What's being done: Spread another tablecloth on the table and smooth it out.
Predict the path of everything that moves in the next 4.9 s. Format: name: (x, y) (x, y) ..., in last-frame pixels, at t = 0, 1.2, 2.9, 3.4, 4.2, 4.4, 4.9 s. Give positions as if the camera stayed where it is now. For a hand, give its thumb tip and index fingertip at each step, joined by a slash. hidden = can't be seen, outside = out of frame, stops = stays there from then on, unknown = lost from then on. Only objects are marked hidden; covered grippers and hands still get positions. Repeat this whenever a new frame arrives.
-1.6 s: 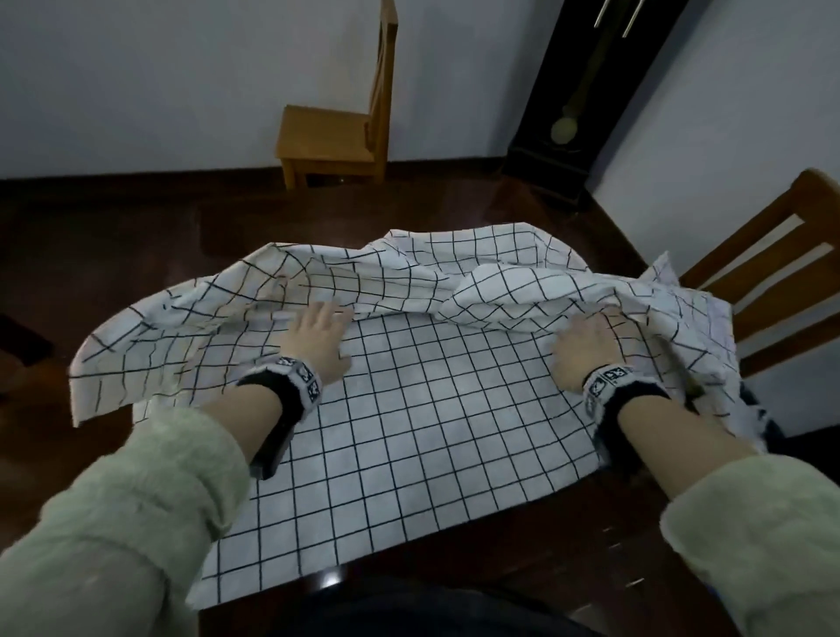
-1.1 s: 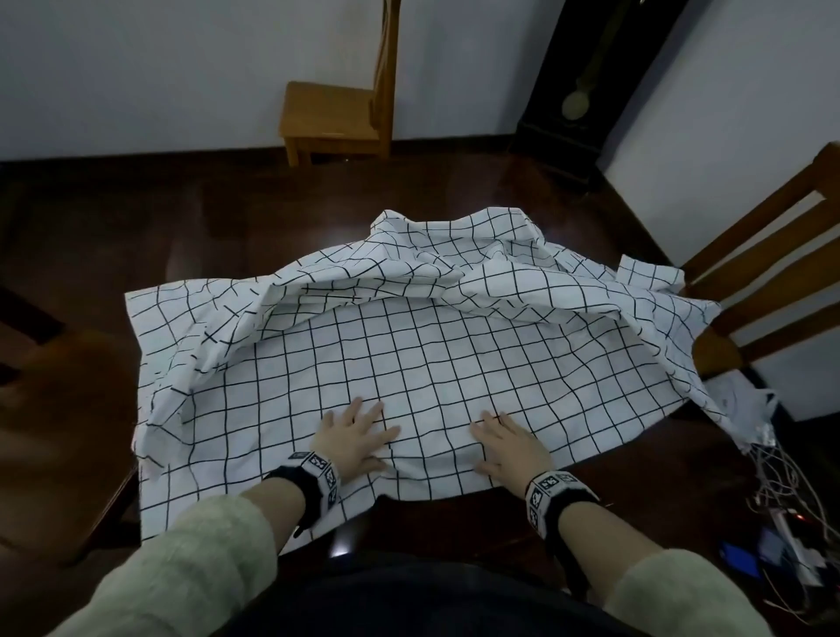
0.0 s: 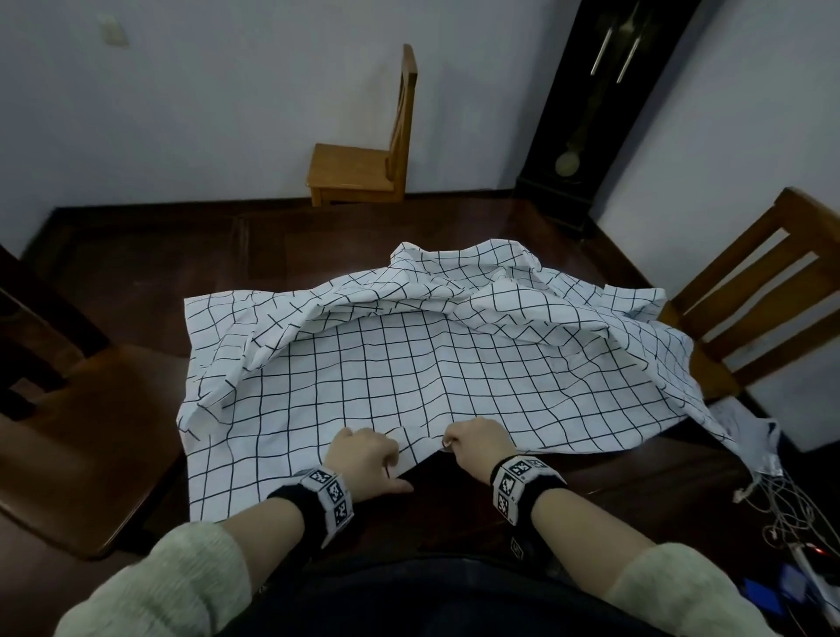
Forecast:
white grid-patterned tablecloth: (427, 361) (418, 365) (354, 257) (380, 299) (406, 342) (409, 361) (440, 388)
left hand: (413, 481)/(393, 460) (390, 447)/(373, 460) (248, 97)/(193, 22) unknown
right hand: (456, 434)/(443, 434) (428, 447)/(455, 459) (579, 124)/(633, 16) unknown

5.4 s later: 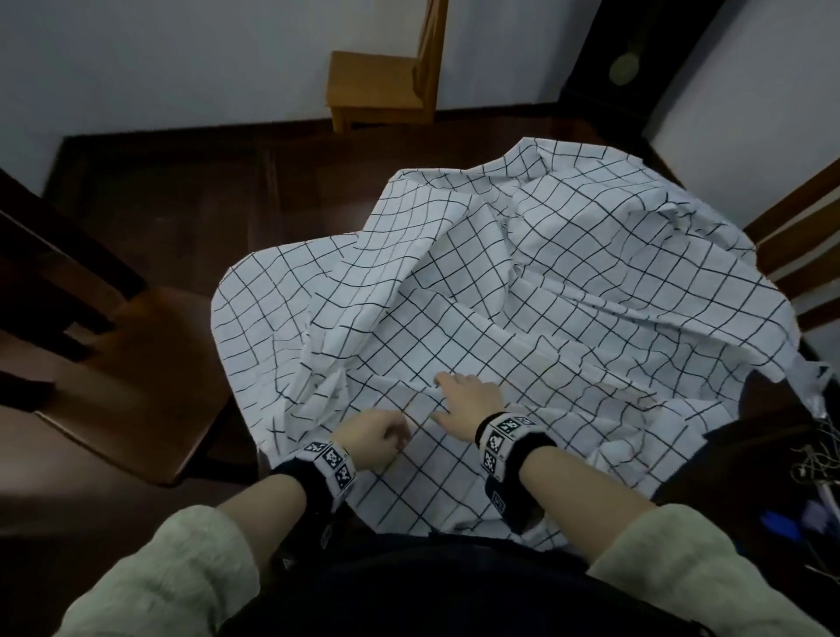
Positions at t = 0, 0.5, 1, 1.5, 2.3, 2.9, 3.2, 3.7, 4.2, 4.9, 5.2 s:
white grid-patterned tablecloth: (505, 328) (472, 334) (495, 347) (481, 335) (450, 346) (463, 321) (442, 293) (427, 281) (440, 275) (436, 213) (431, 232)
left hand: (392, 429)/(410, 434) (240, 386)/(217, 337) (235, 376)/(237, 337) (272, 388)/(300, 330) (262, 290)/(275, 280) (330, 273)/(325, 269) (356, 166)/(342, 174) (374, 143)/(394, 122) (417, 183)/(402, 186) (428, 48)/(419, 55) (431, 93)/(429, 63)
right hand: (432, 410)/(439, 381) (439, 407)/(435, 405) (450, 429)/(456, 389) (385, 408)/(392, 411) (449, 464)/(467, 462) (449, 326)/(455, 349) (488, 354)/(489, 360) (452, 315)/(502, 311) (445, 236)/(453, 252) (564, 328)/(575, 350) (512, 299)/(518, 312)

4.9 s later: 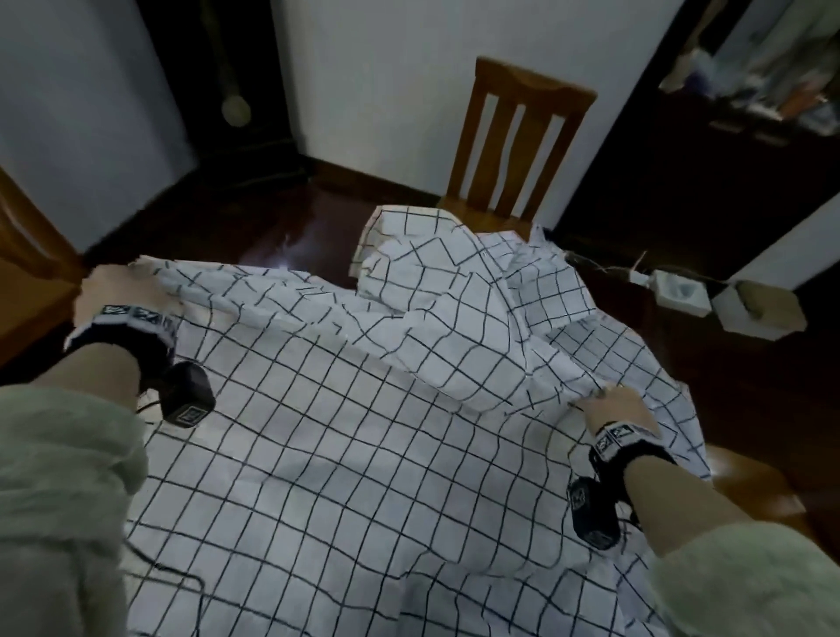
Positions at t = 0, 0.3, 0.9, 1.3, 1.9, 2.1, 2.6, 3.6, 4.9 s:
white grid-patterned tablecloth: (387, 433) (401, 453) (416, 498) (482, 531) (512, 536) (551, 541) (684, 594) (550, 568) (559, 437)
left hand: (149, 276)/(134, 288) (215, 319)/(167, 289) (506, 602)/(483, 584) outside/(559, 613) outside/(554, 610) outside/(559, 616) outside outside/(665, 615) (615, 336)/(555, 355)
right hand: (584, 403)/(597, 407) (531, 426)/(532, 425) (599, 601)/(590, 548) (720, 633)/(743, 584) outside (836, 586)/(828, 594) outside (710, 480)/(694, 473) (615, 363)/(617, 363)

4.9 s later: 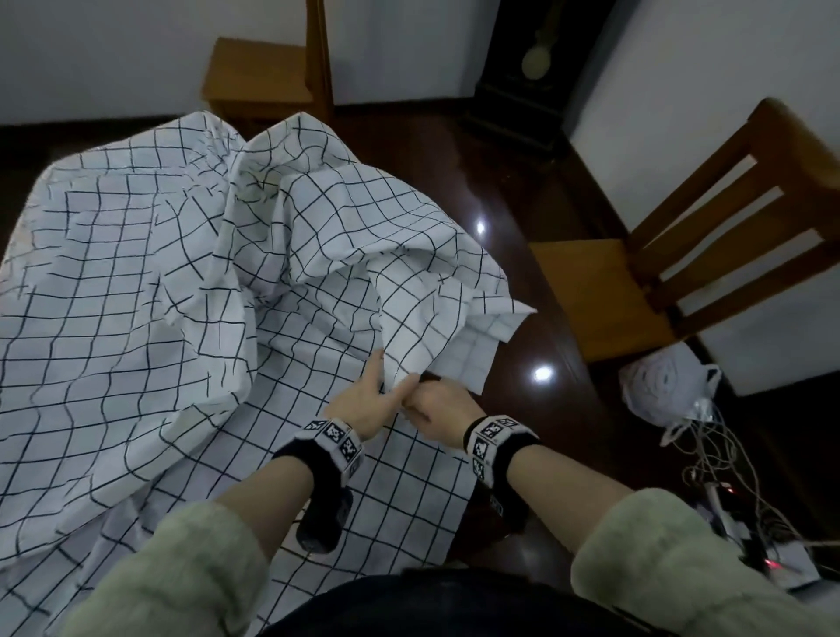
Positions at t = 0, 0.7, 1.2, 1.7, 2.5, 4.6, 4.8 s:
white grid-patterned tablecloth: (236, 341) (237, 374) (323, 368) (343, 368) (428, 372) (419, 354) (429, 351)
left hand: (417, 374)/(380, 345) (381, 375)/(375, 391) (389, 419)/(366, 423) (446, 398)/(450, 407) (533, 481)/(523, 491) (526, 539)/(510, 565) (514, 448)/(481, 447)
right hand: (405, 405)/(413, 413) (450, 325)/(447, 340) (466, 386)/(470, 391) (492, 398)/(503, 411) (516, 309)/(506, 301) (480, 216)/(468, 191) (485, 230)/(456, 207)

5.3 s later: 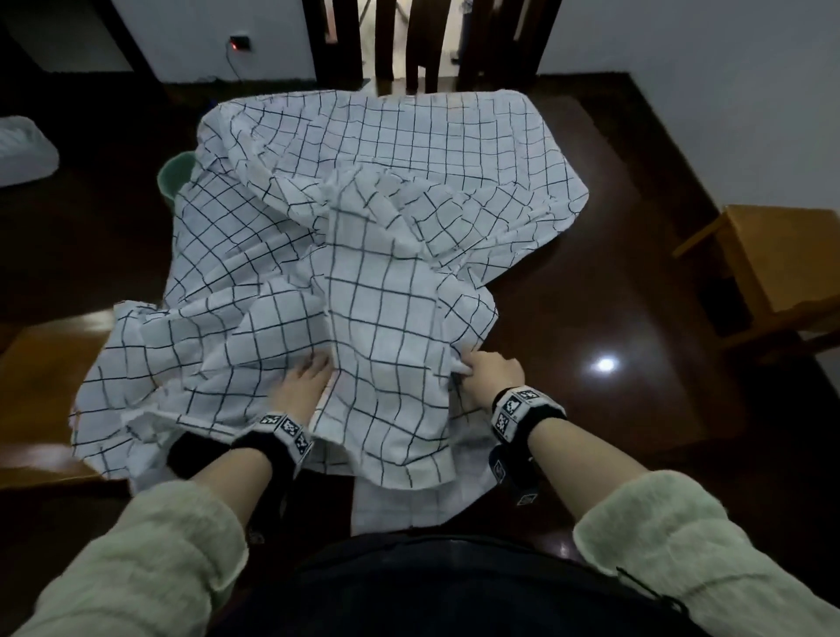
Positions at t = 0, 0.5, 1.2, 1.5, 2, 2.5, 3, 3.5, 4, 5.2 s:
white grid-patterned tablecloth: (354, 289) (413, 289) (402, 299) (409, 300) (496, 308) (490, 320) (512, 333) (615, 341) (595, 326) (641, 306)
left hand: (321, 378)/(329, 354) (354, 391)/(333, 350) (355, 391)/(357, 382) (329, 402)/(328, 392) (381, 432)/(375, 428) (491, 393)/(472, 388) (518, 419)/(507, 424) (671, 425)/(608, 408) (683, 450)/(616, 385) (737, 408)/(696, 386)
right hand: (478, 373)/(461, 365) (622, 332)/(628, 296) (563, 362)/(554, 351) (596, 351)/(575, 325) (709, 368)/(696, 347) (639, 363)/(628, 356) (682, 359)/(666, 350) (772, 422)/(780, 425) (727, 368)/(695, 344) (770, 332)/(751, 335)

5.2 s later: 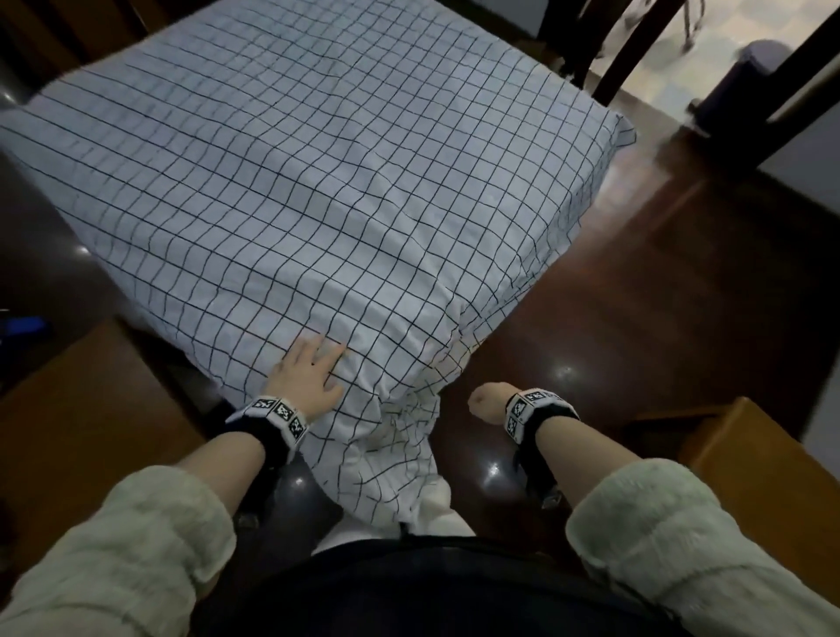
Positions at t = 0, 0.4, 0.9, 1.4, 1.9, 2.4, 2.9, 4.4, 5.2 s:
white grid-patterned tablecloth: (328, 210) (309, 210) (332, 185) (403, 147) (402, 114) (432, 84) (463, 77) (559, 52) (546, 56)
left hand: (339, 381)/(341, 341) (308, 361)/(311, 339) (393, 314)/(384, 286) (495, 243)/(468, 221) (525, 188)/(500, 164) (543, 129)/(529, 119) (563, 129)/(539, 120) (617, 92)/(617, 101) (589, 86)/(600, 84)
right hand: (476, 400)/(477, 401) (474, 420)/(477, 417) (507, 364)/(503, 364) (592, 258)/(586, 264) (602, 181)/(593, 187) (628, 127)/(634, 124) (608, 117)/(601, 136) (648, 4)/(651, 12) (611, 36)/(594, 42)

